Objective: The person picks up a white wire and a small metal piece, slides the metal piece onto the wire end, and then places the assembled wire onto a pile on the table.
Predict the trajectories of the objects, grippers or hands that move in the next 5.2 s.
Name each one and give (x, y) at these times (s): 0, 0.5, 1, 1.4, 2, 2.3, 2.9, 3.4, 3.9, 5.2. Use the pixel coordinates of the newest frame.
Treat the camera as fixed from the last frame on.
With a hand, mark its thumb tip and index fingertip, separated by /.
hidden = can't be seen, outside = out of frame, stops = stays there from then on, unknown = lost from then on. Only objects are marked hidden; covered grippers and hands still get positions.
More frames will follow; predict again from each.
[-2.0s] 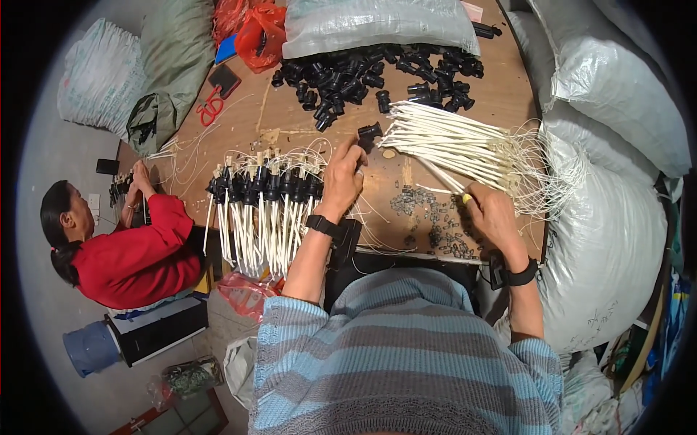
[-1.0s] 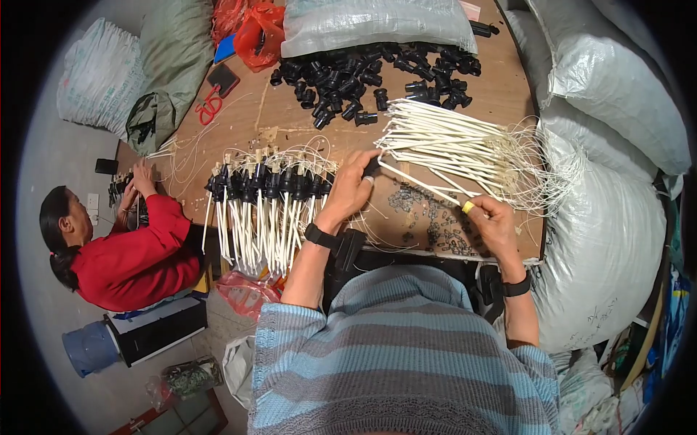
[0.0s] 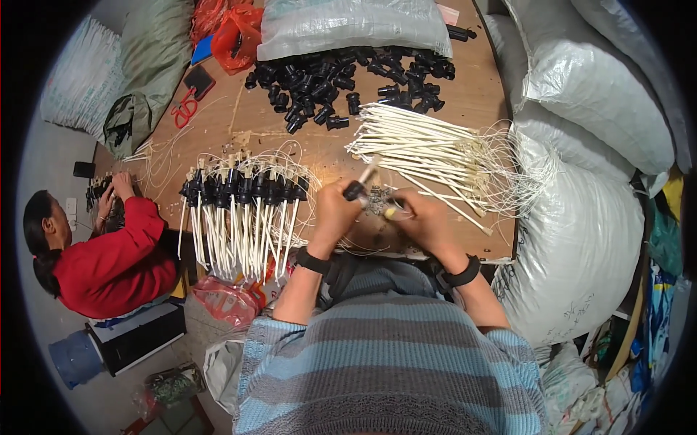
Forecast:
black plastic socket: (353, 190) (348, 188) (366, 197) (378, 205) (372, 206) (379, 208) (391, 215) (391, 219) (383, 205) (381, 206)
white sleeved wire: (342, 203) (337, 202) (344, 208) (350, 210) (359, 210) (361, 208) (372, 216) (372, 223) (370, 207) (363, 214)
left hand: (361, 197)/(361, 189) (363, 198)/(364, 190) (361, 207)/(371, 187) (365, 210)/(379, 195) (376, 212)/(383, 192) (370, 210)/(373, 197) (346, 195)/(356, 182) (336, 185)/(336, 172) (382, 201)/(392, 194) (377, 217)/(386, 196)
right hand: (394, 212)/(396, 202) (412, 207)/(406, 192) (400, 213)/(396, 200) (395, 210)/(389, 200) (390, 219)/(387, 207) (393, 213)/(388, 203) (405, 214)/(401, 205) (401, 212)/(399, 207) (399, 201)/(400, 199) (406, 217)/(399, 197)

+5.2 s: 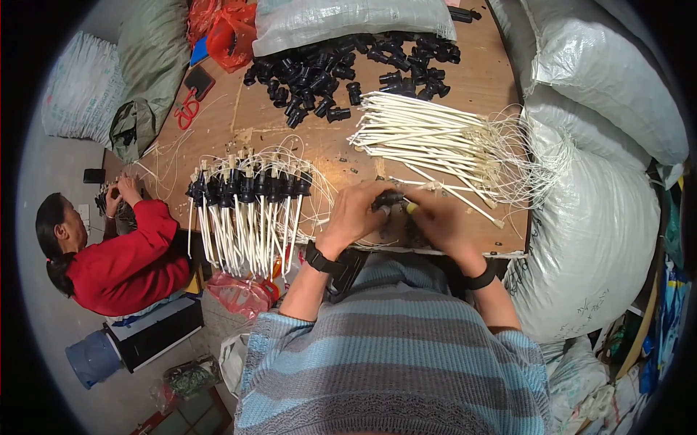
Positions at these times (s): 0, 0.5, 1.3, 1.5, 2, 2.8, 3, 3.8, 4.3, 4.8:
black plastic socket: (387, 199) (394, 211) (299, 182) (290, 181) (267, 181) (337, 208) (343, 205) (328, 205) (217, 192) hidden
white sleeved wire: (368, 208) (363, 215) (293, 205) (284, 206) (262, 207) (319, 219) (324, 221) (312, 225) (221, 223) hidden
black plastic socket: (323, 107) (323, 107) (323, 107) (323, 107) (323, 107) (323, 107) (323, 107) (323, 107) (323, 107) (351, 133)
white sleeved wire: hidden hidden hidden (414, 191) (402, 203) (402, 203) (402, 203) (402, 203) (402, 203) (437, 195)
left hand: (383, 210)/(392, 188) (383, 216)/(395, 199) (287, 174)/(282, 147) (332, 132)/(338, 108) (266, 182)/(259, 166) (324, 221)/(315, 192) (342, 215)/(343, 186) (333, 215)/(332, 191) (231, 203)/(207, 179) (342, 144)/(347, 123)
right hand: (413, 210)/(405, 189) (396, 218)/(398, 208) (392, 203)/(393, 188) (434, 189)/(436, 176) (431, 192)/(431, 180) (352, 193)/(339, 178) (367, 201)/(359, 186) (358, 211)/(363, 205) (360, 233)/(348, 213) (458, 195)/(458, 191)

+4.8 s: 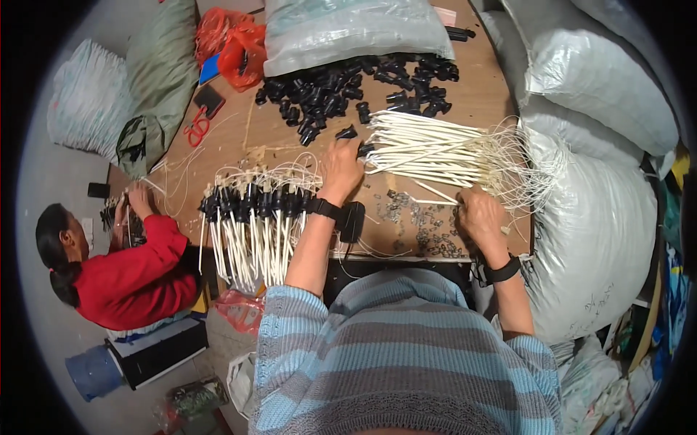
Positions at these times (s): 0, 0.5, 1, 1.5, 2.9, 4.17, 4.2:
black plastic socket: (365, 149) (361, 184) (378, 205) (366, 198) (398, 216) (400, 227) (400, 228)
white sleeved wire: (449, 203) (408, 194) (397, 213) (356, 207) (383, 220) (384, 240) (381, 242)
left hand: (356, 160)/(361, 141) (353, 192)/(357, 174) (366, 203)/(379, 195) (372, 203)/(369, 191) (389, 226)/(404, 203) (369, 210)/(375, 191) (377, 217)/(384, 198)
right hand: (466, 205)/(465, 201) (429, 206)/(423, 195) (431, 220)/(430, 201) (441, 217)/(435, 209) (413, 222)/(406, 213) stops

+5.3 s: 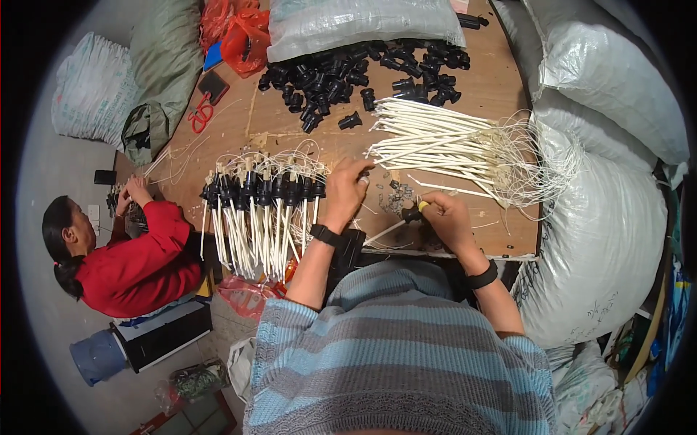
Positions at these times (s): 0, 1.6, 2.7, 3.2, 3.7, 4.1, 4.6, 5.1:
black plastic socket: (412, 214) (392, 206) (337, 199) hidden hidden hidden hidden hidden
white sleeved wire: (391, 228) (379, 212) (313, 221) hidden hidden hidden hidden hidden
black plastic socket: (350, 121) (350, 121) (350, 121) (350, 121) (355, 116) (369, 147) (377, 177) (423, 208)
white sleeved wire: (451, 189) (451, 189) (451, 189) (451, 189) (431, 182) (435, 186) (418, 186) (381, 211)
left hand: (363, 182)/(370, 166) (392, 214)/(401, 196) (339, 200)/(335, 192) (371, 149)/(360, 131) (359, 133)/(356, 113) (368, 152)/(365, 144) (372, 189)/(384, 170) (410, 214)/(425, 201)
right hand: (423, 207)/(419, 204) (422, 218)/(410, 208) (424, 192)/(426, 186) (456, 197)/(455, 187) (444, 196)/(443, 189) (447, 203)/(442, 189) (439, 205)/(429, 192) (440, 199)/(439, 188)

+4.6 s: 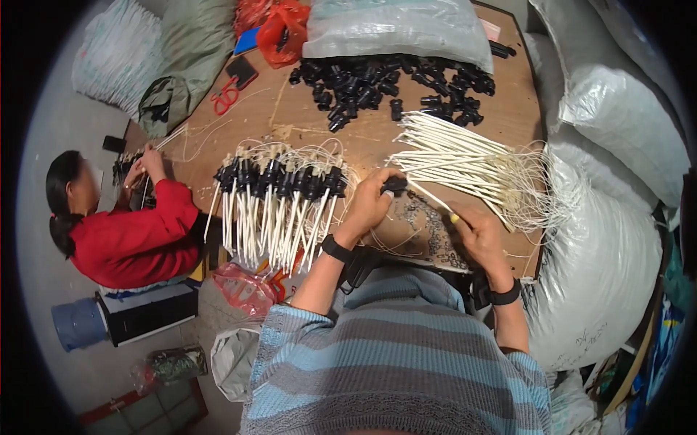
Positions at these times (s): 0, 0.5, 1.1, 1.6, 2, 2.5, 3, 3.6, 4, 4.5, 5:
black plastic socket: (394, 185) (436, 220) (388, 197) (400, 205) (406, 216) (405, 207) (409, 216) (411, 223) (416, 229) (414, 208) (416, 210)
white sleeved wire: (433, 199) (395, 218) (378, 207) (385, 213) (389, 221) (389, 218) (390, 221) (395, 225) (395, 232) (400, 212) (390, 204)
left hand: (388, 196)/(402, 179) (423, 225)/(439, 214) (395, 207)/(394, 197) (392, 216)/(405, 199) (395, 224)/(408, 208) (400, 218)/(410, 201) (398, 225)/(410, 209) (396, 222)/(409, 216) (388, 196)/(402, 181) (416, 215)/(422, 211) (407, 212)/(420, 199)
right hand: (451, 220)/(444, 206) (452, 214)/(453, 204) (427, 223)/(433, 215) (429, 222)/(431, 221) (427, 222)/(429, 222) (428, 226)/(429, 226) (429, 225)/(431, 224) (421, 233)/(417, 225) (428, 226)/(426, 223) (428, 216)/(429, 213) (433, 226)/(429, 211)

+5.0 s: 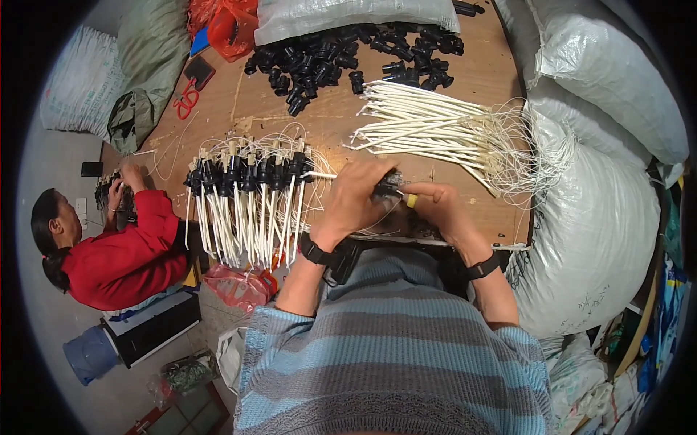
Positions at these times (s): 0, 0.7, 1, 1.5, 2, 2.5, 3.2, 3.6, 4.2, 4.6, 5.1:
black plastic socket: (387, 186) (398, 201) (309, 183) hidden hidden hidden hidden hidden hidden hidden hidden
white sleeved wire: (362, 182) (365, 203) (285, 207) hidden hidden hidden hidden hidden hidden hidden hidden
black plastic socket: hidden hidden hidden hidden (313, 100) (349, 143) (369, 185) (333, 172) (374, 185) (385, 193) (386, 198)
white sleeved wire: hidden hidden hidden hidden (420, 163) (433, 159) (395, 189) (327, 181) (359, 194) (368, 199) (372, 202)
left hand: (379, 189)/(390, 174) (384, 208)/(395, 194) (311, 185)/(306, 174) (313, 114)/(311, 97) (326, 119)/(332, 99) (347, 151)/(353, 132) (358, 185)/(378, 170) (348, 182)/(344, 172) (366, 196)/(377, 175) (379, 202)/(389, 183) (383, 196)/(387, 188)
right hand: (409, 199)/(403, 184) (400, 210)/(402, 202) (413, 175)/(413, 170) (428, 150)/(426, 142) (463, 162)/(466, 161) (448, 178)/(447, 172) (429, 202)/(429, 192) (438, 184)/(441, 184) (404, 196)/(399, 189) (403, 200)/(396, 188) (403, 202)/(396, 192)

